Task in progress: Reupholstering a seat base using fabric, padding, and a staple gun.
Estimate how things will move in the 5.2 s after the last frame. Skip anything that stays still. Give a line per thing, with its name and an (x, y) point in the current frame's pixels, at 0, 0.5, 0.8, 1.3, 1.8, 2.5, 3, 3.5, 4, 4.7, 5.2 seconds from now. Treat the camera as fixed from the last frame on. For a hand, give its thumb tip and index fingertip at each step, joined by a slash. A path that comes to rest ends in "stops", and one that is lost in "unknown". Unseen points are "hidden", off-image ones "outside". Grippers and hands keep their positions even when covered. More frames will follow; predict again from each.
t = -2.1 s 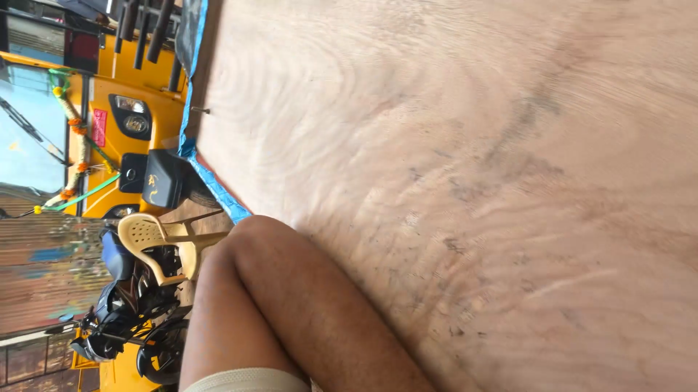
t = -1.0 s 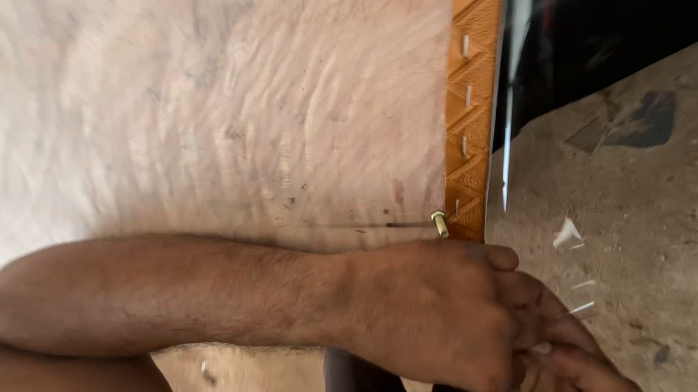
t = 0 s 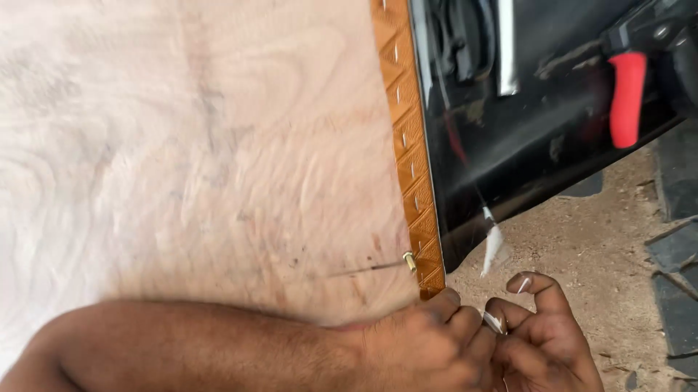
plywood seat panel with blue and brown upholstery: (196, 131) (199, 139) (207, 137) (209, 160) (154, 139) (109, 100) (106, 107) (122, 105) (134, 106) (127, 115) (111, 115)
black staple gun with red handle: (654, 65) (654, 65) (654, 65) (654, 65) (654, 65) (654, 65) outside outside outside outside outside
left hand: (464, 377)/(447, 351) (486, 289)/(475, 288) (509, 297)/(483, 287) (395, 347)/(381, 329) (385, 318)/(370, 313) (422, 362)/(392, 359) (437, 374)/(412, 325) (427, 388)/(415, 342) (411, 373)/(413, 346) (384, 376)/(409, 325) (390, 373)/(405, 343)
right hand: (512, 342)/(512, 279) (516, 325)/(528, 304) (468, 317)/(473, 327) (451, 310)/(459, 302) (454, 316)/(478, 317) (679, 161)/outside outside outside outside outside outside

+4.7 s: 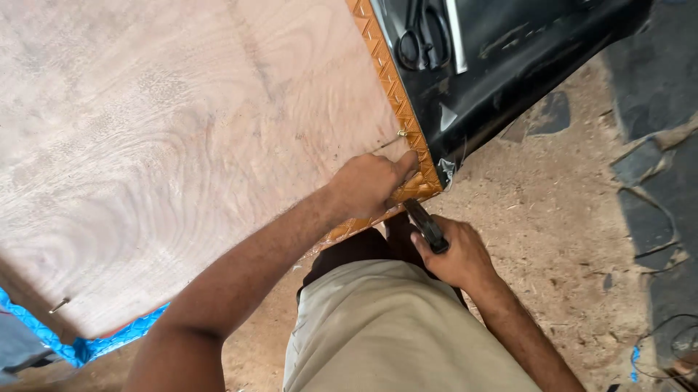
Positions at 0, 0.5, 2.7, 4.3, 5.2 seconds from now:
plywood seat panel with blue and brown upholstery: (180, 109) (155, 113) (93, 101) hidden hidden
black staple gun with red handle: (426, 226) (459, 206) hidden (267, 144) (267, 144)
left hand: (400, 197)/(407, 156) (403, 191)/(406, 163) (309, 318)/(300, 288) unknown
right hand: (414, 234)/(428, 234) (439, 225)/(451, 216) (348, 46)/(339, 1) unknown

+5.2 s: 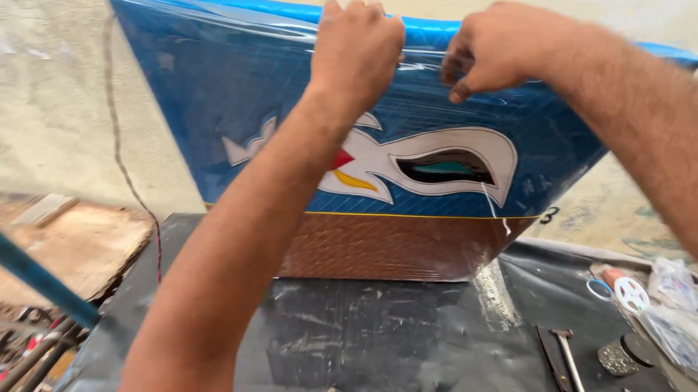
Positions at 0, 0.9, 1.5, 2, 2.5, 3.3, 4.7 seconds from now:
plywood seat panel with blue and brown upholstery: (382, 147) (375, 142) (379, 177) (354, 191) (396, 307) (397, 320) (388, 358)
left hand: (394, 45)/(390, 39) (439, 55)/(405, 35) (443, 7)/(386, 26) (388, 89)/(365, 94) outside outside outside
right hand: (456, 104)/(451, 77) (472, 81)/(485, 85) (465, 22)/(481, 33) (405, 98)/(420, 101) outside outside outside

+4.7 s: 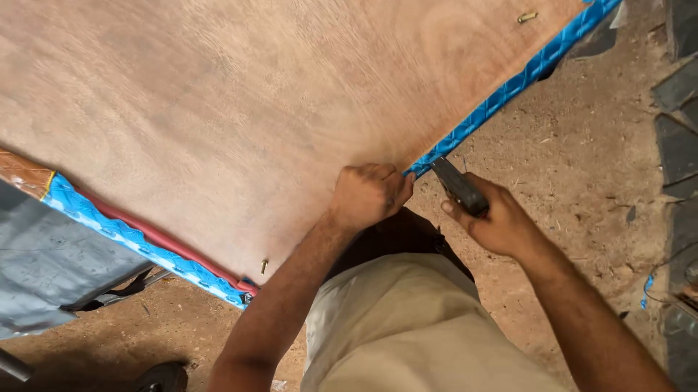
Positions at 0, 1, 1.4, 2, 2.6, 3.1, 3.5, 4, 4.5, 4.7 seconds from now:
plywood seat panel with blue and brown upholstery: (262, 65) (264, 85) (249, 71) (238, 67) (262, 97) (248, 78) (268, 70) (292, 90) (283, 128) (279, 131)
black staple gun with red handle: (460, 187) (437, 231) (451, 221) (472, 191) (402, 299) (377, 264) (392, 245) (427, 255) (359, 302) (333, 277)
left hand: (413, 180)/(390, 192) (407, 214)/(382, 215) (405, 215)/(380, 215) (407, 219)/(389, 219) (365, 242)/(340, 251) (359, 236)/(345, 244) (360, 235)/(348, 244) (358, 245)/(344, 248) (316, 260)/(297, 272) (315, 253)/(297, 270)
right hand: (443, 205)/(455, 201) (425, 240)/(438, 231) (434, 233)/(450, 225) (450, 190)/(476, 191) (389, 287)/(395, 261) (378, 261)/(390, 237) (389, 242)/(414, 241) (411, 235)/(426, 230) (363, 292)/(369, 274) (346, 276)/(358, 259)

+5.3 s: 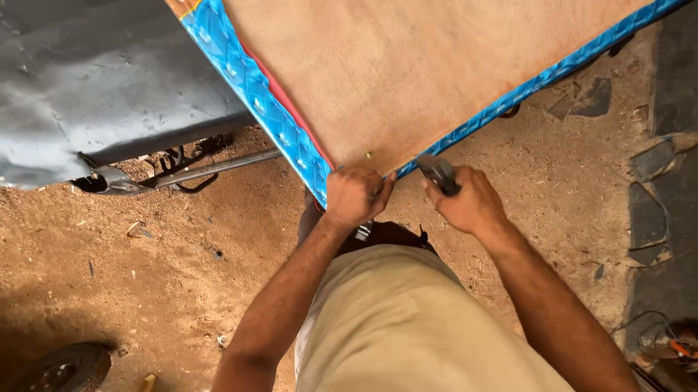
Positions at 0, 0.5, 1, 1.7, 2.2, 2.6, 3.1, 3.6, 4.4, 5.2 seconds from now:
plywood seat panel with blue and brown upholstery: (404, 49) (416, 45) (461, 39) (427, 51) (404, 20) outside outside outside outside hidden
black staple gun with red handle: (438, 175) (452, 160) (528, 263) (407, 226) (397, 224) (407, 212) (613, 246) (685, 59) outside hidden
left hand: (392, 176)/(370, 195) (390, 178)/(369, 194) (356, 225)/(345, 223) (367, 191)/(347, 214) (366, 191)/(346, 213) (363, 200)/(345, 219) (555, 127)/(557, 106) (616, 74)/(628, 62) outside unknown
right hand: (424, 184)/(432, 192) (435, 170)/(454, 185) (511, 263)/(513, 262) (395, 244)/(400, 224) (388, 239)/(393, 222) (392, 227)/(402, 209) (585, 242)/(580, 242) (673, 73)/outside outside unknown

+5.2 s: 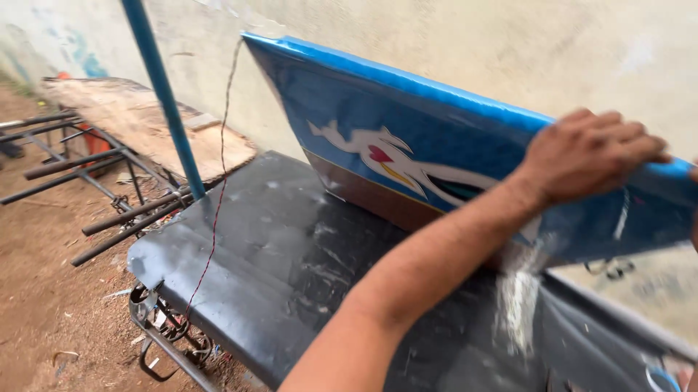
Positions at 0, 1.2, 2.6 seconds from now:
plywood seat panel with blue and brown upholstery: (447, 163) (420, 312) (412, 323)
left hand: (662, 163)/(658, 145) outside outside
right hand: (681, 183)/(670, 189) outside outside

